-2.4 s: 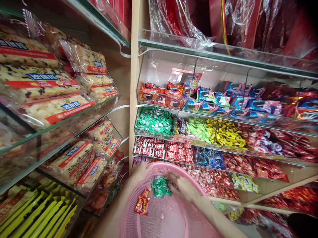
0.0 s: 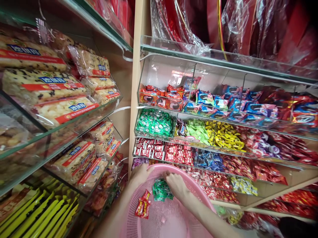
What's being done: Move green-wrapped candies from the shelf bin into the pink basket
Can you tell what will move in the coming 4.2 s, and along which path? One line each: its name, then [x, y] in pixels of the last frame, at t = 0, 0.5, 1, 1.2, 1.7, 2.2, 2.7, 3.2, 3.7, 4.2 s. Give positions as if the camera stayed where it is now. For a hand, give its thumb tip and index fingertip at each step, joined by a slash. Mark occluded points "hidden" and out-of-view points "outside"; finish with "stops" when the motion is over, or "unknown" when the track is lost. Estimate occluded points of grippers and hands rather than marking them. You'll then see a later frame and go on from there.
pink plastic basket: [167, 208] [170, 203] [165, 193] [164, 193] [164, 192] [163, 192] [163, 192] [164, 193] [164, 198] [164, 201]
green-wrapped candy: hidden hidden hidden hidden hidden hidden [158, 128] [157, 129] [158, 144] [169, 179]
left hand: [153, 166]/[149, 171] [152, 168]/[148, 173] [148, 165]/[146, 170] stops
right hand: [170, 178]/[165, 178] [160, 130]/[157, 127] [159, 129]/[155, 126] [158, 129]/[156, 129] [160, 129]/[158, 129] [159, 132]/[158, 129] [160, 130]/[159, 129] [158, 131]/[158, 131] [161, 145]/[159, 145] [174, 179]/[171, 180]

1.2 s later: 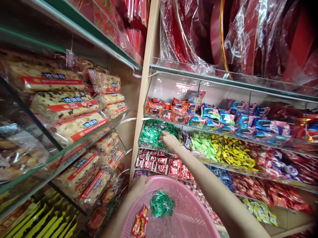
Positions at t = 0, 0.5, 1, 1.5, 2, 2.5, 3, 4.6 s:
pink plastic basket: [168, 214] [168, 213] [167, 213] [167, 213] [168, 215] [168, 222] [168, 225] [168, 226]
green-wrapped candy: hidden hidden hidden [163, 140] [162, 141] [163, 157] [174, 198] [171, 199]
right hand: [163, 141]/[161, 141] [165, 141]/[163, 141] [164, 144]/[163, 141] [164, 142]/[163, 141] [163, 143]/[162, 142] [166, 159]/[164, 158] [178, 198]/[175, 199] [176, 203]/[169, 198]

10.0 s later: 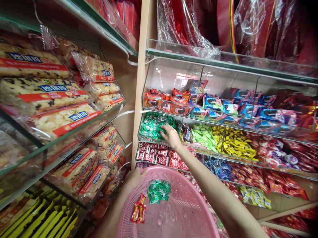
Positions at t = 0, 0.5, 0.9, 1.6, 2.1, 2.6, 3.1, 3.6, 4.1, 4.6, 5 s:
pink plastic basket: [167, 208] [168, 206] [167, 209] [167, 212] [168, 215] stops
green-wrapped candy: [161, 130] [165, 128] [168, 161] [167, 182] [167, 183] [169, 184] [167, 184] [166, 182] stops
right hand: [161, 131]/[158, 127] [165, 130]/[162, 127] [172, 164]/[167, 160] [168, 184]/[167, 185] [168, 190]/[167, 186] [169, 189]/[168, 186] [169, 187]/[169, 185] [170, 184]/[169, 188] [171, 185]/[170, 190] [178, 187]/[174, 183] [178, 186]/[174, 184]

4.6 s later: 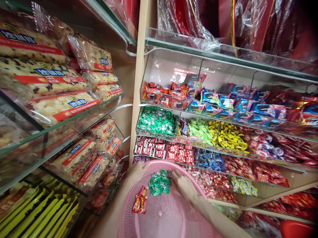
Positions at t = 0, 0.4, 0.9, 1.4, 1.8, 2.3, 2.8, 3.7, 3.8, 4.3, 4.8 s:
pink plastic basket: [165, 203] [166, 203] [165, 204] [166, 204] [166, 204] [166, 204] [165, 204] [163, 203] [163, 202] [163, 195] [163, 194]
right hand: [174, 178]/[170, 175] [175, 177]/[171, 176] [176, 178]/[171, 175] [171, 176]/[170, 176] [162, 173]/[162, 175] [169, 175]/[168, 175] [169, 178]/[169, 179] [151, 184]/[158, 180] [150, 176]/[158, 176] [164, 131]/[164, 131] [164, 133]/[164, 131]

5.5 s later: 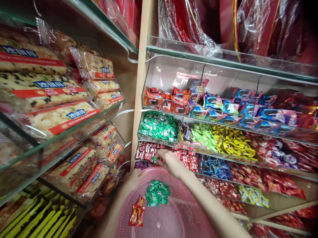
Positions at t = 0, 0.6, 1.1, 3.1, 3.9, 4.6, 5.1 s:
pink plastic basket: [163, 208] [162, 209] [162, 207] [165, 204] stops
green-wrapped candy: [155, 159] [160, 181] hidden hidden hidden hidden hidden
green-wrapped candy: hidden hidden hidden [165, 123] [161, 132] [161, 130] [159, 132]
right hand: [159, 161]/[156, 161] [164, 178]/[161, 179] [163, 167]/[163, 171] [165, 123]/[166, 120] [160, 136]/[161, 135] [160, 131]/[159, 129] [159, 134]/[158, 131]

